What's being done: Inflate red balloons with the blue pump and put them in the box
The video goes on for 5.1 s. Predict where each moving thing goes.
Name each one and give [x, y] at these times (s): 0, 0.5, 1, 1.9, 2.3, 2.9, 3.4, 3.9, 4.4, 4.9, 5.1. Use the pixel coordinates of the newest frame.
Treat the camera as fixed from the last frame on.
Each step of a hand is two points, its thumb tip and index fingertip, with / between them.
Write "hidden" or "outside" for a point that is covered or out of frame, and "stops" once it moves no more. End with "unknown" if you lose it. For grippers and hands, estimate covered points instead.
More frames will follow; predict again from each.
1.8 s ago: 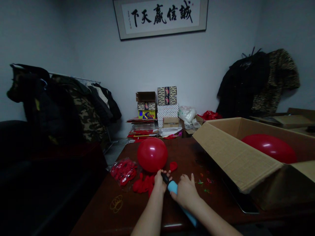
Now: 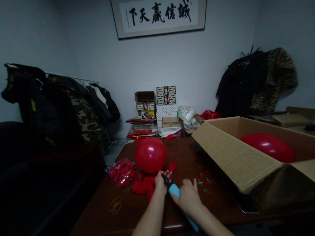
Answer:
blue hand pump: [181, 201] [186, 215] [190, 219] [178, 204] [192, 222] [185, 209] [178, 203] [191, 218] [192, 213] [183, 193] [185, 194]
left hand: [162, 171]/[162, 173] [157, 167]/[158, 170] [156, 168]/[156, 170] [160, 169]/[160, 172] [158, 170]/[158, 172] [161, 170]/[161, 173] [161, 169]/[161, 172] [157, 166]/[158, 168] [160, 164]/[159, 166] [163, 163]/[163, 164] [163, 164]/[162, 165]
right hand: [174, 194]/[180, 190] [182, 212]/[187, 208] [187, 218]/[192, 213] [171, 194]/[177, 190] [191, 225]/[196, 221] [179, 202]/[185, 197] [171, 192]/[176, 190] [187, 216]/[193, 212] [187, 209]/[192, 203] [176, 186]/[181, 181] [177, 187]/[182, 185]

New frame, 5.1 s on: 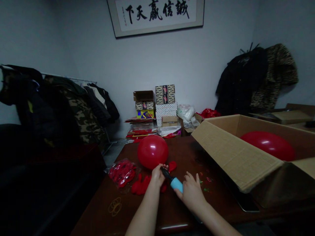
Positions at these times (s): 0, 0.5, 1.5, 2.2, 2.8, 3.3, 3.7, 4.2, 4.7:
red balloon: [153, 152] [148, 153] [147, 154] [145, 152] [147, 153] [151, 152] [153, 152] [160, 149] [159, 148]
blue hand pump: [184, 194] [193, 220] [176, 197] [190, 217] [186, 202] [180, 201] [183, 205] [180, 202] [183, 205]
left hand: [162, 164]/[162, 165] [159, 169]/[159, 171] [160, 170]/[160, 172] [155, 166]/[155, 168] [160, 165]/[159, 167] [160, 166]/[161, 169] [161, 164]/[162, 168] [161, 161]/[163, 166] [163, 164]/[164, 167]
right hand: [176, 187]/[182, 185] [191, 222]/[196, 217] [168, 189]/[174, 183] [188, 218]/[193, 211] [179, 197]/[185, 191] [174, 194]/[178, 188] [179, 200]/[183, 195] [174, 192]/[178, 188] [178, 200]/[182, 195]

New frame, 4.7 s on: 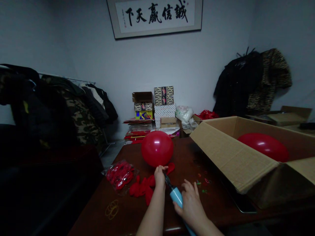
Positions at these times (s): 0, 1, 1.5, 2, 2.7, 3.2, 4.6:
red balloon: [157, 149] [146, 152] [148, 151] [155, 143] [165, 147] [166, 155] [172, 154]
left hand: [161, 166]/[162, 169] [153, 169]/[154, 171] [152, 169]/[155, 171] [159, 167]/[160, 164] [156, 174]/[158, 174] [162, 170]/[166, 169] [190, 175]/[191, 176]
right hand: [176, 202]/[180, 197] [174, 193]/[180, 190] [172, 189]/[177, 183] [163, 174]/[153, 166] [161, 170]/[156, 167] [165, 169]/[160, 157] [201, 172]/[199, 173]

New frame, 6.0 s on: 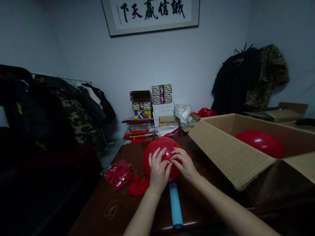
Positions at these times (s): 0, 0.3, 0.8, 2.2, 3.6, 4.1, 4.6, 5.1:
red balloon: [164, 159] [164, 166] [162, 152] [178, 161] [163, 171] [163, 166] [161, 171] [168, 183]
left hand: [170, 163]/[171, 165] [168, 164]/[170, 165] [164, 162]/[167, 162] [170, 164]/[173, 165] [154, 164]/[160, 166] [155, 160]/[158, 155] [154, 160]/[156, 153] [161, 174]/[163, 163]
right hand: [173, 160]/[172, 161] [171, 161]/[170, 161] [173, 170]/[173, 171] [172, 163]/[170, 162] [167, 167]/[164, 168] [166, 168]/[162, 168] [164, 172]/[159, 172] [162, 170]/[161, 172]

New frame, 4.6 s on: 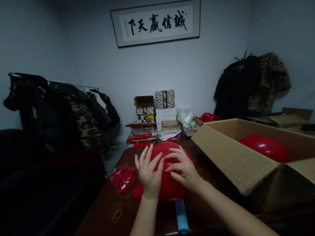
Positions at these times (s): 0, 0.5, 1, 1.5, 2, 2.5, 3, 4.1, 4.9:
red balloon: [168, 171] [176, 183] [170, 180] [168, 175] [172, 180] [167, 180] [170, 163] [166, 180] [170, 168]
left hand: [162, 161]/[163, 154] [168, 174]/[171, 164] [166, 168]/[170, 165] [167, 168]/[173, 164] [167, 169]/[174, 164] [165, 168]/[170, 165] [164, 166]/[168, 165] [168, 166]/[172, 165] [165, 163]/[169, 161]
right hand: [171, 172]/[167, 172] [169, 171]/[168, 172] [169, 168]/[166, 167] [171, 162]/[170, 165] [172, 162]/[172, 164] [175, 163]/[179, 168] [180, 153]/[179, 153] [178, 149]/[176, 154] [171, 163]/[167, 158]

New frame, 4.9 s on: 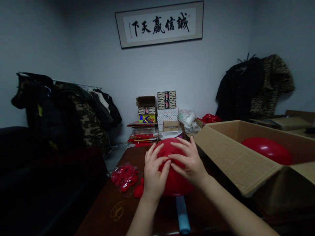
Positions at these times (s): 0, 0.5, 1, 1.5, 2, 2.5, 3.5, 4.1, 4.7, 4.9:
red balloon: [172, 167] [176, 153] [174, 177] [166, 158] [173, 177] [170, 187] [186, 138] [189, 128] [210, 123] [225, 123]
left hand: [167, 162]/[171, 160] [170, 163]/[171, 161] [168, 163]/[172, 163] [169, 163]/[171, 164] [168, 163]/[170, 162] [173, 165]/[174, 166] [190, 163]/[195, 162] [190, 160]/[194, 161] [214, 149]/[217, 150] [228, 145]/[231, 146]
right hand: [173, 163]/[169, 157] [173, 165]/[166, 159] [173, 164]/[168, 163] [175, 166]/[171, 164] [178, 164]/[174, 162] [178, 168]/[175, 165] [193, 154]/[192, 145] [195, 150]/[192, 139] [217, 141]/[216, 127] [232, 138]/[232, 124]

